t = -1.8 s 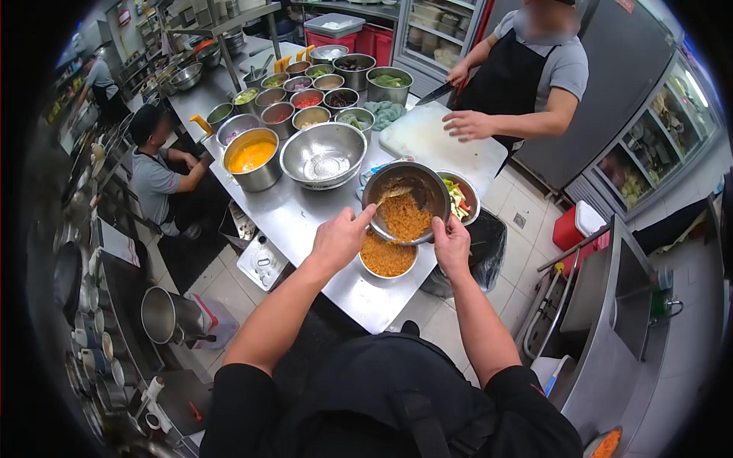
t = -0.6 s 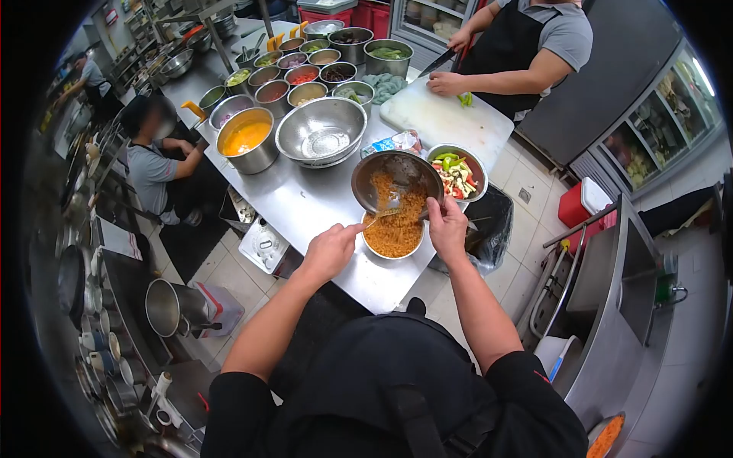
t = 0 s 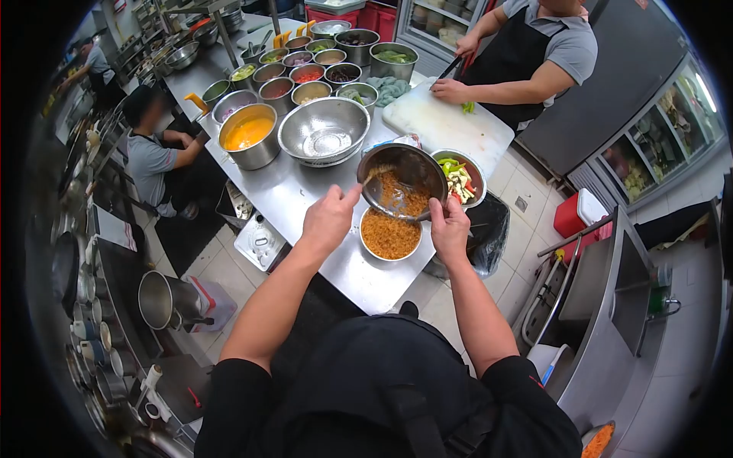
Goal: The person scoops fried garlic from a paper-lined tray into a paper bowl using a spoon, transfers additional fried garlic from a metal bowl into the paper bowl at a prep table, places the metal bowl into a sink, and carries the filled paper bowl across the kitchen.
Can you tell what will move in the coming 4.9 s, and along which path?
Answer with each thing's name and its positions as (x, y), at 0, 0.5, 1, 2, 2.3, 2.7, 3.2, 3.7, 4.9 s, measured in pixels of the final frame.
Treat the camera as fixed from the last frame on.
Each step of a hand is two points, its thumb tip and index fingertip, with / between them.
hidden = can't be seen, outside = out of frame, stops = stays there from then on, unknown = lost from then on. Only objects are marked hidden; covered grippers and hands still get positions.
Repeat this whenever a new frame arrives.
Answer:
metal mixing bowl: (402, 182) (400, 186) (399, 179) (403, 183) (405, 186) (398, 187) (400, 181) (399, 178) (435, 170)
metal spoon: (370, 176) (378, 218) (385, 169) (383, 195) (377, 189) (379, 222) (375, 225) (375, 223) (393, 234)
left hand: (346, 206)/(357, 190) (355, 234)/(367, 223) (362, 195)/(373, 180) (361, 209)/(375, 193) (342, 217)/(359, 202) (353, 243)/(368, 229) (351, 246)/(364, 231) (347, 240)/(361, 227) (361, 243)/(365, 241)
right hand: (433, 202)/(433, 197) (429, 203)/(429, 209) (429, 198)/(430, 208) (435, 200)/(437, 204) (435, 207)/(438, 209) (428, 207)/(429, 203) (428, 206)/(429, 200) (426, 201)/(424, 202) (457, 197)/(453, 201)

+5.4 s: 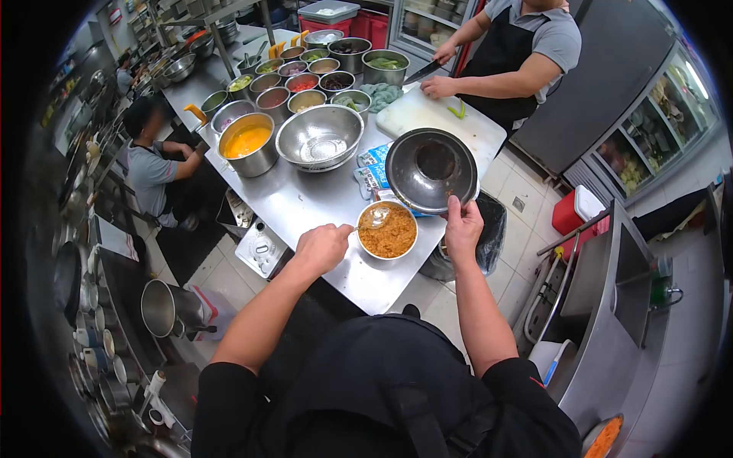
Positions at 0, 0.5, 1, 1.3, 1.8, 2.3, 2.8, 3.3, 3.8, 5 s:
metal mixing bowl: (432, 171) (428, 171) (443, 179) (446, 175) (440, 174) (443, 175) (460, 180) (462, 187) (459, 193) (456, 195)
metal spoon: (369, 222) (377, 240) (387, 240) (384, 222) (369, 222) (377, 234) (404, 240) (396, 231) (390, 227) (399, 249)
left hand: (341, 239)/(348, 231) (345, 250)/(354, 244) (349, 247)/(362, 241) (350, 237)/(361, 230) (346, 247)/(350, 238) (361, 265)/(360, 254) (383, 268)/(384, 259) (379, 252)/(379, 244) (373, 253)/(371, 249) (378, 275)/(378, 266)
right hand: (452, 197)/(449, 202) (451, 197)/(449, 201) (463, 208)/(459, 217) (466, 202)/(464, 215) (464, 196)/(461, 205) (465, 198)/(463, 207) (480, 204)/(480, 216) (482, 209)/(480, 219) (480, 214)/(480, 225) (479, 215)/(477, 223)

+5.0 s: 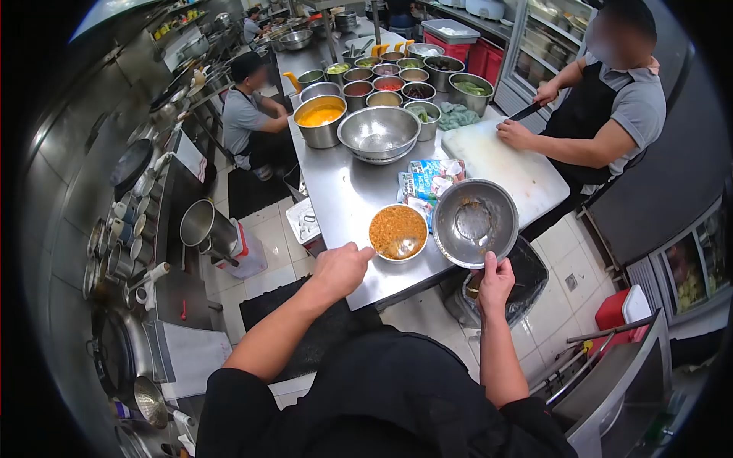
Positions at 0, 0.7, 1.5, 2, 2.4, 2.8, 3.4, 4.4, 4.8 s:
metal mixing bowl: (475, 223) (480, 223) (477, 220) (483, 221) (476, 248) (551, 310) (636, 411) hidden hidden
metal spoon: (393, 248) (377, 232) (376, 229) (382, 225) (467, 256) (528, 325) (629, 417) hidden hidden
left hand: (361, 261)/(368, 255) (349, 245)/(352, 242) (360, 251)/(361, 244) (359, 246)/(360, 241) (444, 260)/(447, 249) (468, 322)/(484, 288) (492, 352)/(496, 336) (521, 337)/(511, 334) (372, 201)/(375, 204)
right hand: (490, 253)/(486, 261) (495, 252)/(491, 265) (494, 248)/(492, 262) (503, 248)/(497, 257) (493, 276)/(488, 285) (552, 343)/(545, 344) (629, 421)/(626, 420) (658, 348)/(655, 347) (484, 302)/(479, 295)

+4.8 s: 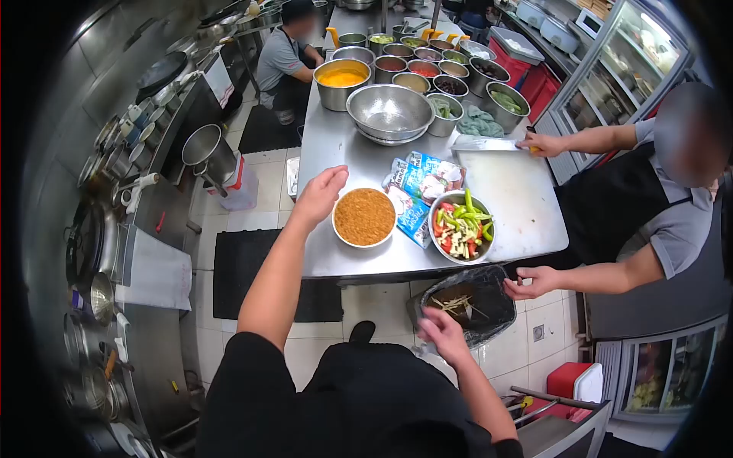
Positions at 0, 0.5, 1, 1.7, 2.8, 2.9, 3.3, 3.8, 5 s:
white paper bowl of fried garlic: (364, 218) (382, 270) (516, 364) (593, 333) (632, 214) (630, 206) (618, 171) (577, 132) (481, 39)
left hand: (344, 176)/(351, 180) (368, 239)/(374, 243) (515, 355)/(515, 348) (592, 328)/(589, 326) (633, 214)/(627, 212) (632, 207)/(624, 204) (623, 174)/(611, 170) (584, 134)/(576, 133) (483, 37)/(480, 40)
right hand: (424, 322)/(426, 312) (392, 292)/(405, 268) (528, 381)/(528, 365) (598, 374)/(590, 371) (652, 207)/(650, 209) (649, 180)/(646, 179) (644, 144)/(642, 143) (603, 98)/(601, 99) (501, 46)/(503, 49)

